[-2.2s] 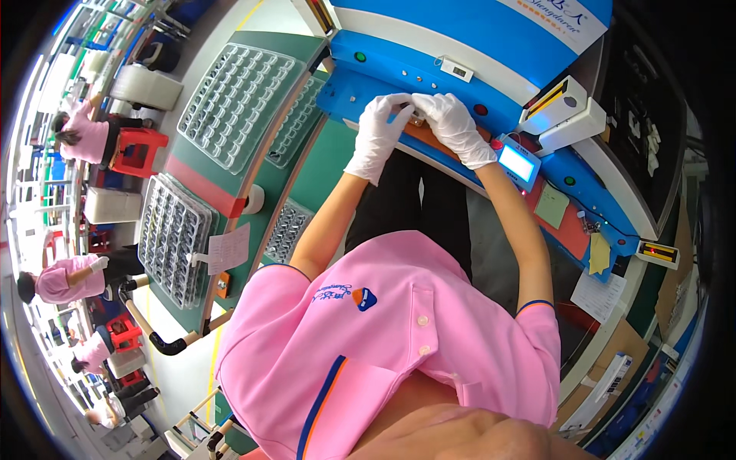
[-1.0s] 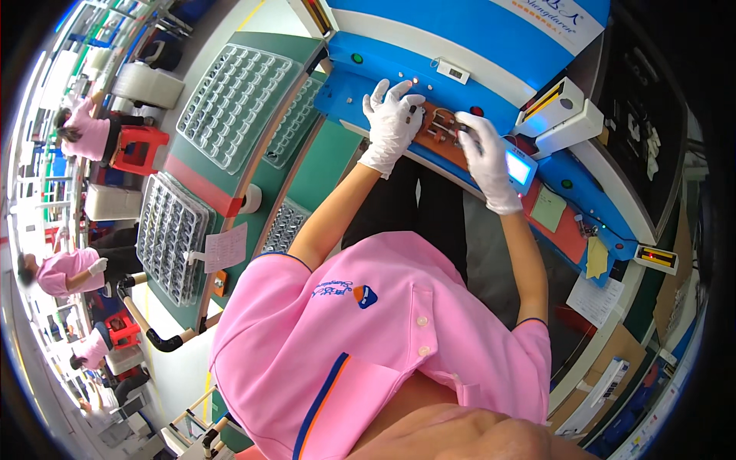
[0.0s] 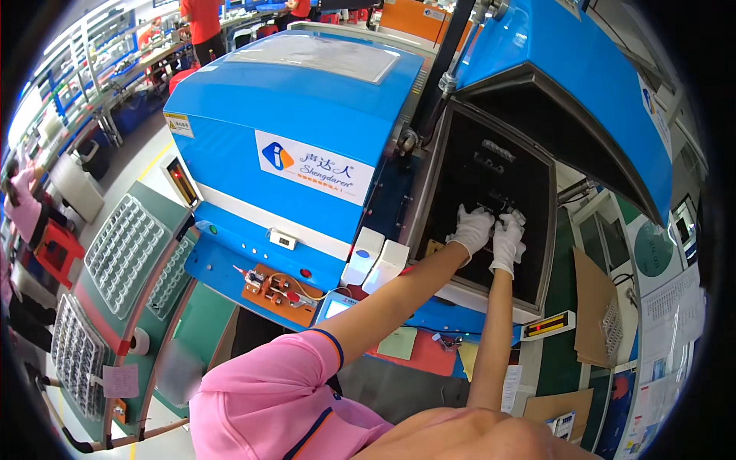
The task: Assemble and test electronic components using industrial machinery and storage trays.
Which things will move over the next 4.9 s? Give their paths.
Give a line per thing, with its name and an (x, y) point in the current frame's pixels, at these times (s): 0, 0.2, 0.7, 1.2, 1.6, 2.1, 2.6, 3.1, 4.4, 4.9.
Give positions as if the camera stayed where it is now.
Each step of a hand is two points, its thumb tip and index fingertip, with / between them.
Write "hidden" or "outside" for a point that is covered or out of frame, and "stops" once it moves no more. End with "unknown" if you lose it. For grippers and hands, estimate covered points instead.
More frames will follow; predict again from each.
small black earbud: (472, 226) (496, 217) (489, 221) (481, 225) (473, 229) (473, 229) (473, 229) hidden hidden hidden
small black earbud: hidden hidden hidden hidden hidden hidden (136, 238) (110, 241) hidden hidden
left hand: (488, 230)/(489, 218) (494, 214)/(495, 207) (419, 327)/(426, 315) (401, 319)/(418, 303) (402, 324)/(419, 307) (397, 322)/(411, 308) (136, 247)/(137, 234) (108, 243)/(110, 237) (64, 315)/(65, 312) (68, 348)/(62, 342)
right hand: (497, 222)/(500, 216) (496, 216)/(498, 210) (492, 213)/(493, 206) (501, 224)/(507, 201) (499, 327)/(521, 321) (504, 329)/(525, 326) (312, 311)/(302, 285) (312, 290)/(308, 282) (303, 304)/(300, 287) (312, 293)/(311, 291)

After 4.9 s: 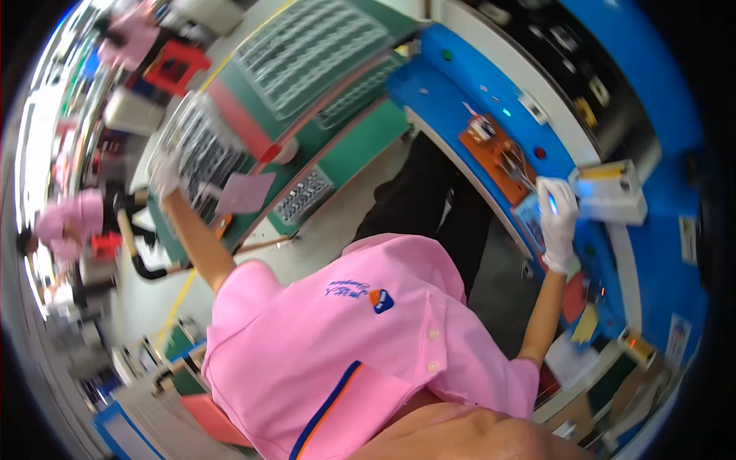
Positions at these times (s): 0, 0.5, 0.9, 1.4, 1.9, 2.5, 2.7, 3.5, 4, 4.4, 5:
small black earbud: (482, 128) (521, 159) (552, 190) (544, 198) (559, 114) (584, 54) (568, 47) stops
small black earbud: hidden (433, 110) (485, 130) stops
small black earbud: hidden hidden hidden hidden hidden (574, 47) (558, 55) (493, 91) (426, 29) (294, 24) (282, 36)
left hand: (182, 149)/(175, 142) (436, 120)/(438, 110) (491, 137)/(497, 125) (490, 140)/(495, 128) (522, 101)/(550, 74) (579, 41)/(582, 37) outside (492, 93)/(499, 86) (419, 39)/(433, 23) (291, 28)/(294, 21) (279, 33)/(282, 28)
right hand: (542, 185)/(542, 183) (482, 134)/(484, 120) (546, 180)/(553, 165) (537, 194)/(547, 181) (551, 115)/(560, 100) (576, 46)/(584, 43) (567, 49)/(569, 42) (539, 171)/(547, 164) (521, 181)/(531, 159) (518, 174)/(523, 162) (517, 177)/(524, 160)

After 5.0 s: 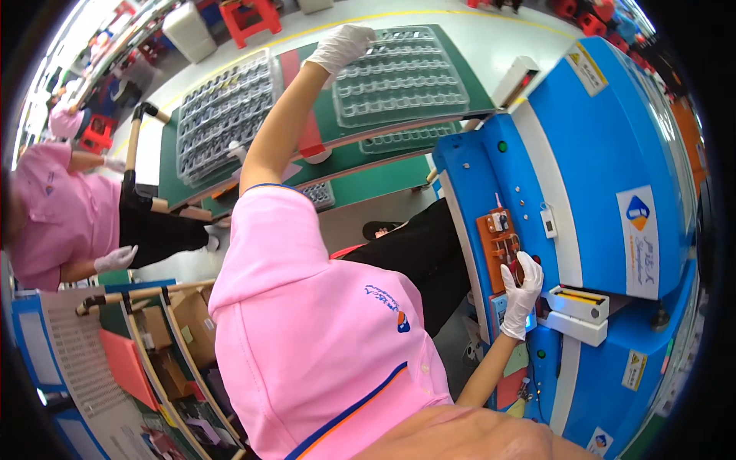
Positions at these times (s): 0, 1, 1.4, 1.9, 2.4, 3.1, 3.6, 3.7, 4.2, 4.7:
small black earbud: (498, 221) (498, 221) (512, 252) (529, 297) (531, 282) (623, 384) (617, 367) (616, 364) (610, 350) (612, 361)
left hand: (369, 42)/(372, 38) (203, 104)/(193, 104) (270, 72)/(272, 58) (501, 222)/(510, 218) (500, 221)/(509, 216) (585, 386)/(603, 390) (603, 349)/(611, 343) (605, 353)/(611, 347) (544, 378)/(557, 381) (512, 333)/(526, 343)
right hand: (508, 266)/(520, 255) (519, 259)/(524, 249) (492, 219)/(497, 211) (524, 285)/(537, 278) (524, 277)/(535, 270) (624, 387)/(630, 389) (610, 354)/(616, 353) (610, 355)/(615, 353) (608, 348)/(613, 342) (550, 418)/(553, 433)

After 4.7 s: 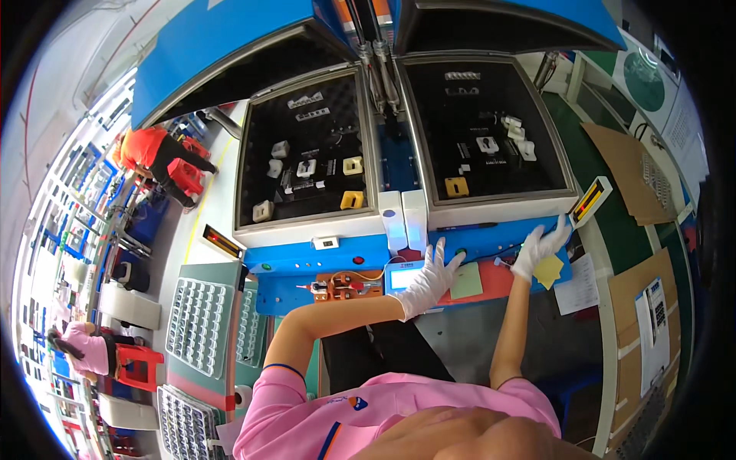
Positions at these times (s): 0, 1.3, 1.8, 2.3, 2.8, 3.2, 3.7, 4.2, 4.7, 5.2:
small black earbud: hidden (178, 320) (184, 305) hidden hidden hidden hidden hidden hidden hidden
small black earbud: (320, 287) (320, 287) (320, 287) (320, 287) (320, 287) (320, 287) (322, 284) (316, 292) (352, 284) (377, 284)
small black earbud: hidden hidden hidden hidden hidden hidden (199, 376) (251, 339) (319, 288) (325, 282)
left hand: (438, 280)/(455, 263) (177, 320)/(175, 313) (185, 310)/(184, 304) (163, 360)/(159, 349) (191, 417)/(187, 414) (172, 413)/(171, 405) (176, 405)/(170, 399) (200, 375)/(194, 373) (315, 286)/(318, 276) (324, 291)/(331, 280)
right hand: (547, 219)/(566, 210) (508, 246)/(532, 235) (476, 250)/(494, 231) (426, 252)/(431, 229) (345, 282)/(334, 258) (347, 271)/(339, 258) (325, 284)/(315, 277) (324, 287)/(316, 281) (358, 284)/(349, 276) (386, 287)/(378, 279)

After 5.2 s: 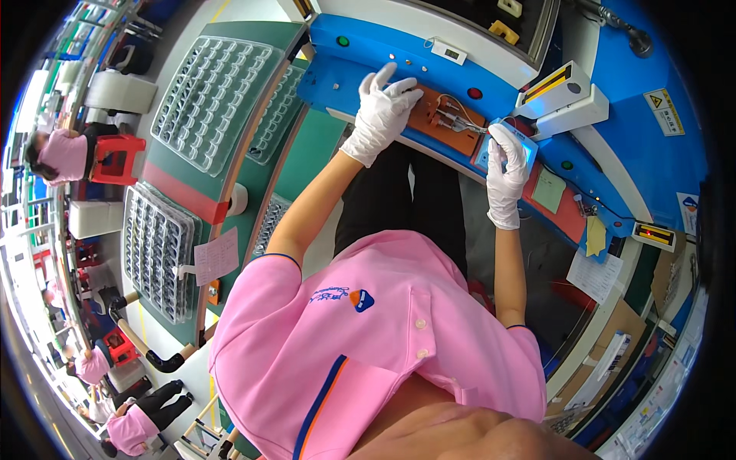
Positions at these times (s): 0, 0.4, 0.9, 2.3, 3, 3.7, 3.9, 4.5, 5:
small black earbud: hidden hidden hidden (391, 49) (386, 54) (379, 97) (378, 88) (405, 93) (409, 94)
small black earbud: (490, 135) (482, 117) outside outside stops
small black earbud: (412, 92) (406, 98) (408, 95) (408, 95) (408, 95) (408, 95) (404, 95) (487, 99) (496, 127)
left hand: (404, 101)/(422, 93) (396, 118)/(420, 94) outside (388, 44)/(398, 44) (381, 53)/(387, 50) (382, 101)/(384, 87) (385, 94)/(384, 81) (409, 93)/(410, 79) (413, 96)/(418, 84)
right hand: (492, 143)/(493, 129) (473, 119)/(480, 100) outside (473, 85)/(480, 71) (460, 118)/(465, 96) (454, 112)/(468, 111) (414, 96)/(403, 82) (486, 101)/(485, 83) (498, 133)/(497, 119)

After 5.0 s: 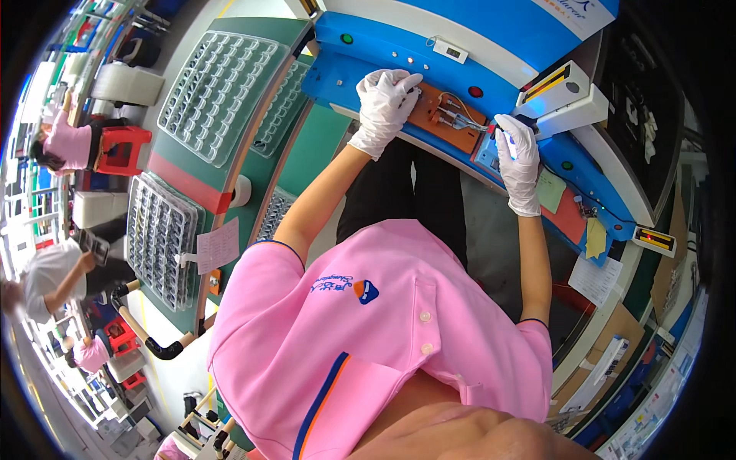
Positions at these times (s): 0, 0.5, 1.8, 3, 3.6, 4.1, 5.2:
small black earbud: (497, 125) (490, 119) hidden (632, 114) (632, 114) (632, 114) hidden
left hand: (416, 93)/(420, 81) (413, 106)/(422, 85) (628, 118)/(633, 102) (524, 180)/(526, 172) (530, 172)/(546, 168) (492, 146)/(497, 140) (217, 34)/(220, 26)
right hand: (498, 131)/(498, 117) (485, 122)/(486, 108) (633, 114)/(635, 108) (639, 121)/(643, 105) (605, 225)/(624, 234) (539, 150)/(541, 130) (457, 126)/(464, 82)

